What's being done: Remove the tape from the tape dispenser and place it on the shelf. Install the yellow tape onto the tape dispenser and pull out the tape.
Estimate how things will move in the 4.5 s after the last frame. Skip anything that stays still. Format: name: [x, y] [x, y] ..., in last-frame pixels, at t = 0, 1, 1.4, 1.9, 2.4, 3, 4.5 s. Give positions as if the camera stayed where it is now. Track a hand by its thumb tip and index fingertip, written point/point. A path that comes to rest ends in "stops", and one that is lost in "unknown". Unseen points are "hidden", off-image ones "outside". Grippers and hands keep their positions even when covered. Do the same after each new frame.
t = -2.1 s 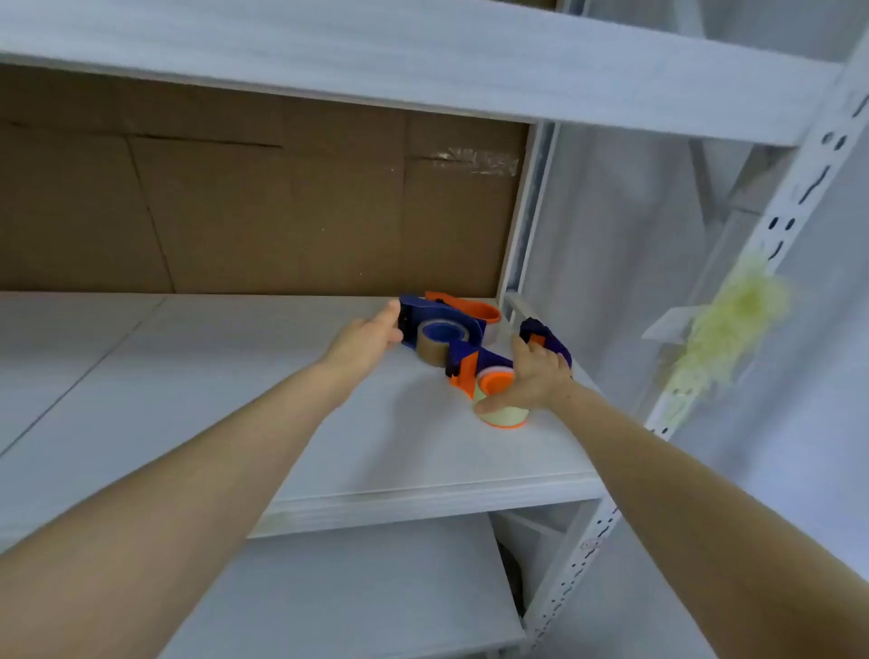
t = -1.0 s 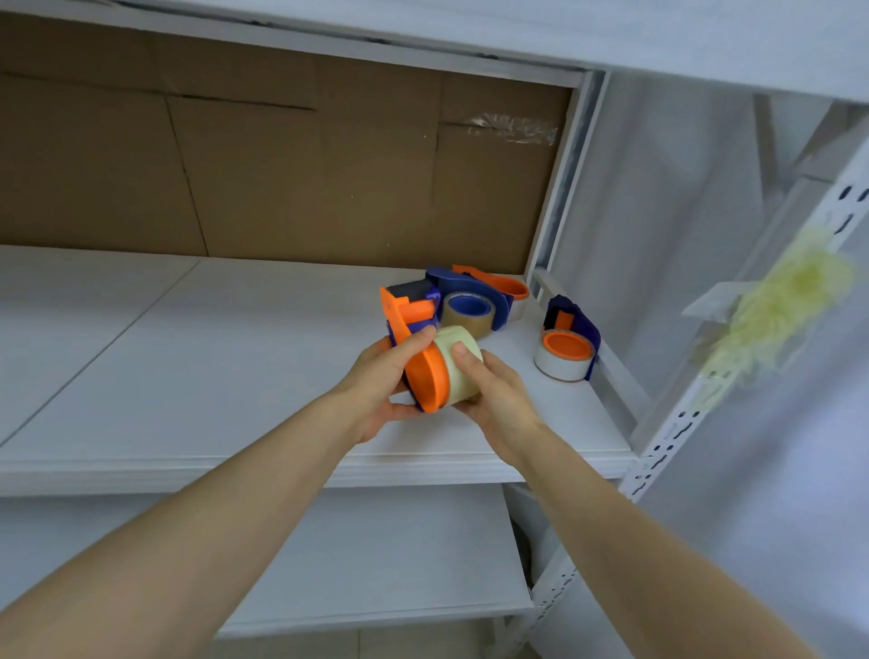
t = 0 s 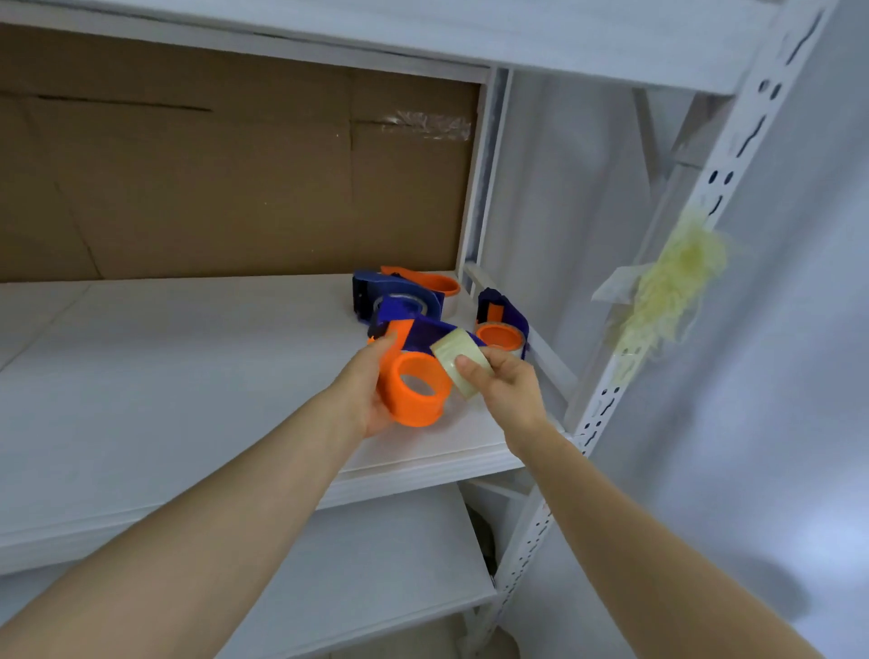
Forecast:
pale cream tape roll: [460, 361] [396, 323] outside outside outside outside hidden
left hand: [413, 340]/[424, 351] [332, 350]/[309, 329] outside unknown
right hand: [458, 358]/[453, 357] [411, 315]/[404, 314] [63, 370]/[47, 357] outside outside outside outside

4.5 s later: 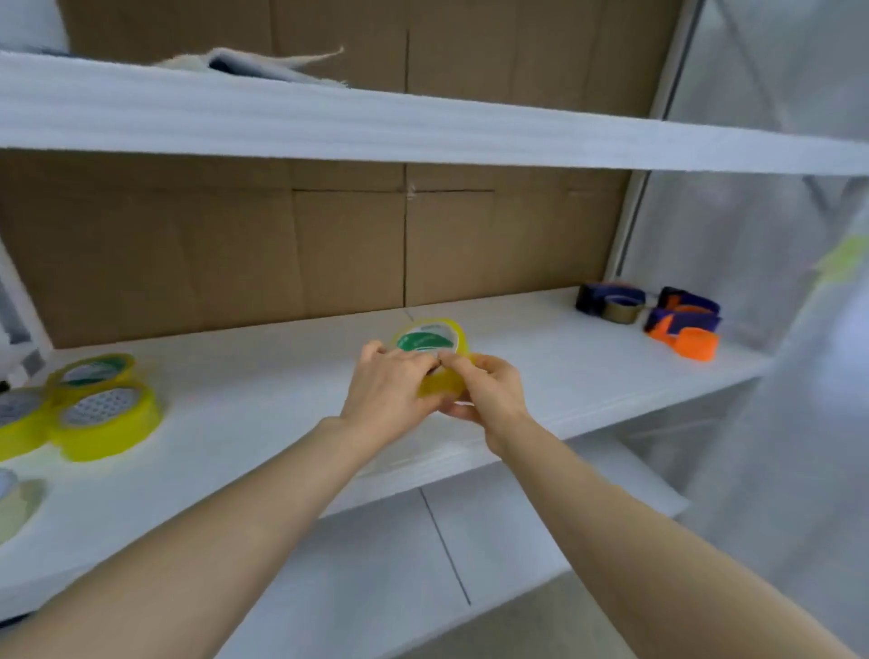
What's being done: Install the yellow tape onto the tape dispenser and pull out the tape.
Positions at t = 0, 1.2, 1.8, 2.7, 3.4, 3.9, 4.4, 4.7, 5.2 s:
orange and blue tape dispenser: [686, 334] [688, 334] [668, 340] [664, 352] [680, 334] [659, 337] [675, 323] [684, 330] [693, 319]
yellow tape roll: [432, 356] [746, 303] [722, 290] [710, 321] [726, 331] [700, 336] [717, 313] [728, 316] [733, 307]
left hand: [456, 377]/[444, 361] [708, 328]/[695, 305] [740, 344]/[684, 332] [717, 352]/[661, 321] [751, 342]/[707, 316] [731, 338]/[674, 325] [735, 311]/[733, 301] [748, 308]/[743, 307] [743, 293]/[743, 294]
right hand: [438, 354]/[447, 363] [763, 298]/[766, 311] [734, 291]/[728, 288] [724, 337]/[710, 314] [737, 332]/[720, 316] [700, 337]/[697, 334] [710, 324]/[697, 332] [714, 328]/[700, 337] [723, 313]/[707, 317]

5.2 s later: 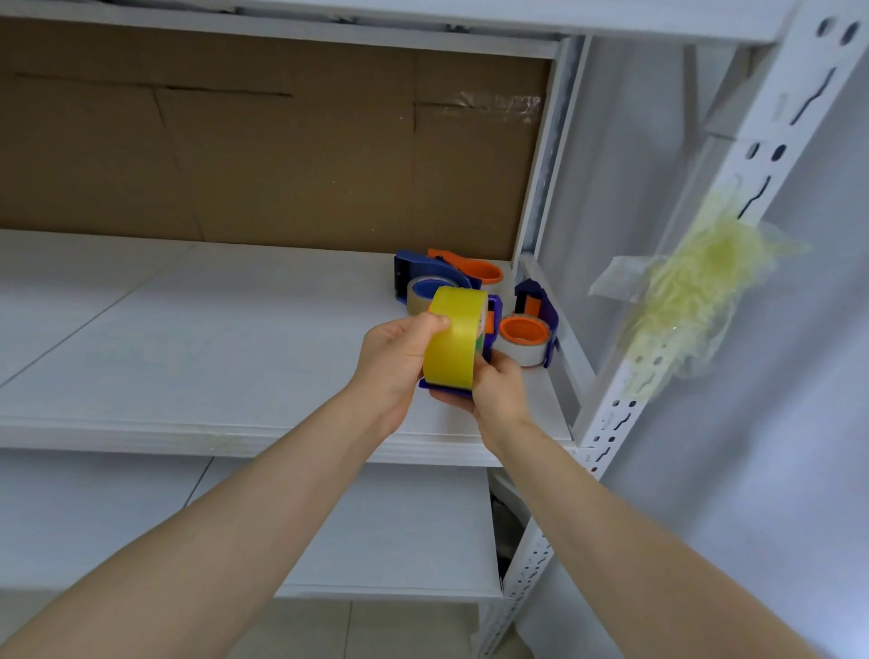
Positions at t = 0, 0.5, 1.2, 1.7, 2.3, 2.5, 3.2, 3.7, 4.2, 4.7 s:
orange and blue tape dispenser: [462, 342] [462, 339] [449, 337] [431, 340] [426, 341] [425, 343] [415, 325] [404, 329] [391, 326] [381, 338]
yellow tape roll: [455, 337] [457, 333] [442, 340] [434, 340] [424, 346] [424, 348] [418, 334] [399, 340] [392, 336] [401, 342]
left hand: [447, 312]/[445, 315] [460, 324]/[464, 312] [438, 315]/[435, 311] [427, 319]/[446, 324] [414, 322]/[431, 331] [413, 327]/[429, 329] [415, 332]/[435, 316] [394, 318]/[407, 324] [395, 347]/[409, 330] [409, 364]/[415, 327]
right hand: [457, 344]/[454, 343] [454, 344]/[449, 340] [470, 324]/[482, 317] [434, 337]/[433, 322] [435, 345]/[426, 337] [442, 331]/[433, 332] [433, 335]/[422, 319] [407, 359]/[403, 332] [405, 360]/[407, 310] [412, 325]/[406, 317]

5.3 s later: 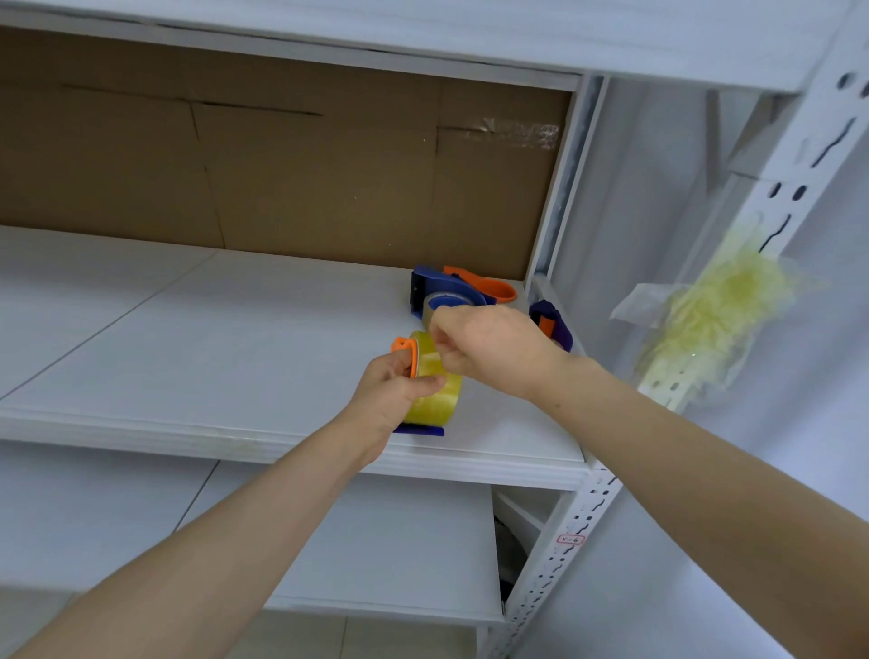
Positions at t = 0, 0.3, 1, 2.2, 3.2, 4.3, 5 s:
orange and blue tape dispenser: [414, 378] [410, 375] [417, 382] [424, 380] [424, 348] [414, 337] [418, 346]
yellow tape roll: [433, 380] [429, 376] [431, 378] [443, 382] [427, 392] [413, 383] [409, 394]
left hand: [445, 383]/[447, 358] [441, 377]/[441, 355] [466, 399]/[450, 361] [473, 393]/[460, 380] [446, 365]/[449, 375] [453, 388]/[440, 387] [436, 392]/[436, 393]
right hand: [439, 343]/[435, 330] [437, 339]/[435, 337] [428, 330]/[432, 326] [476, 289]/[479, 295] [462, 281]/[462, 290] [430, 293]/[444, 284] [448, 312]/[452, 296]

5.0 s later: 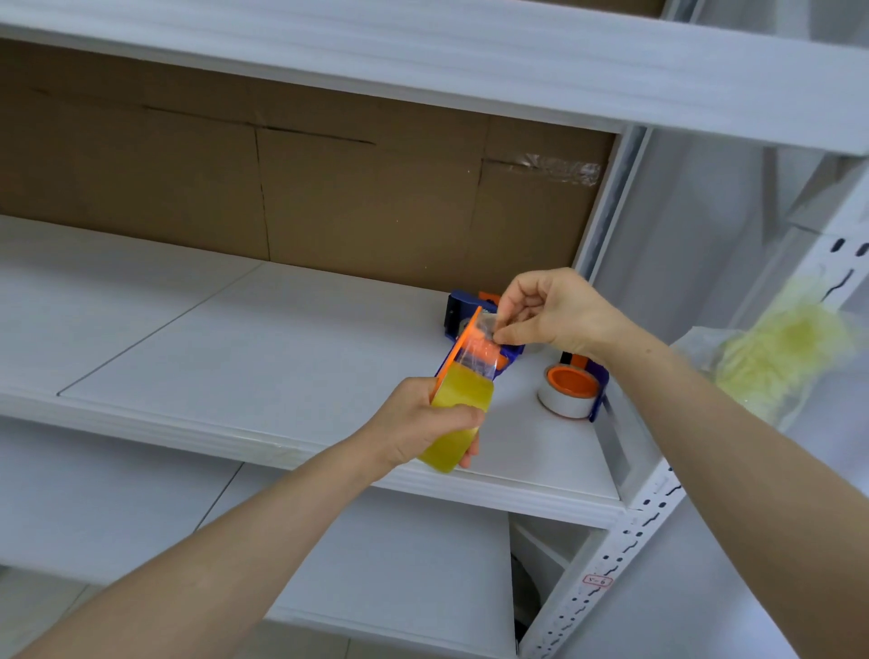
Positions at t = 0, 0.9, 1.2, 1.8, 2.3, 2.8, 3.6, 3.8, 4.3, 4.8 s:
orange and blue tape dispenser: [467, 370] [459, 375] [457, 374] [450, 372] [454, 367] [459, 364] stops
left hand: [483, 416]/[482, 417] [480, 414]/[480, 414] [483, 411]/[480, 412] [481, 409]/[477, 413] [488, 413]/[478, 413] [484, 409]/[479, 405] [479, 433]/[479, 412] [482, 431]/[480, 415] [491, 439]/[483, 409] [494, 426]/[487, 411]
right hand: [497, 339]/[502, 324] [488, 347]/[502, 355] [491, 350]/[502, 356] [481, 326]/[492, 332] [485, 328]/[500, 337] [498, 332]/[508, 333] [489, 307]/[498, 308] [489, 313]/[496, 306] [501, 321]/[498, 320] [493, 308]/[494, 308]

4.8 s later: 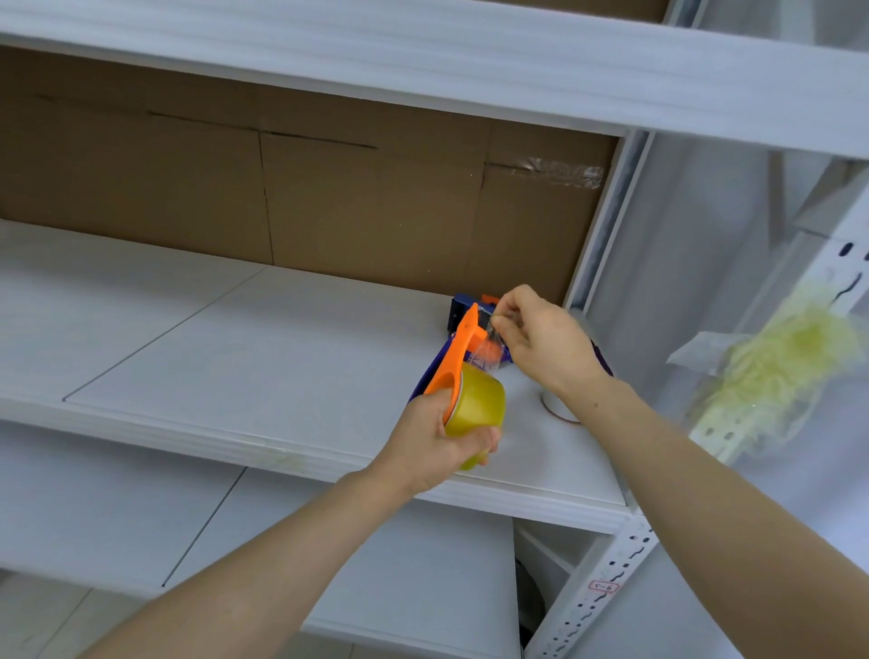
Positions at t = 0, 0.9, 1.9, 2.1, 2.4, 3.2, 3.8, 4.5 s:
orange and blue tape dispenser: [459, 364] [466, 364] [468, 369] [457, 364] [459, 364] [453, 364] [459, 374] [452, 345]
yellow tape roll: [475, 413] [464, 413] [456, 411] [451, 409] [448, 409] [448, 409] [440, 418] [438, 392]
left hand: [499, 431]/[492, 416] [484, 393]/[485, 412] [475, 394]/[478, 408] [463, 394]/[470, 409] [473, 384]/[468, 406] [467, 392]/[469, 407] [477, 399]/[463, 419] [456, 368]/[455, 401]
right hand: [497, 313]/[498, 312] [511, 288]/[511, 290] [517, 270]/[512, 268] [510, 268]/[505, 267] [514, 272]/[510, 273] [507, 252]/[502, 252] [529, 247]/[527, 246] [458, 348]/[462, 348]

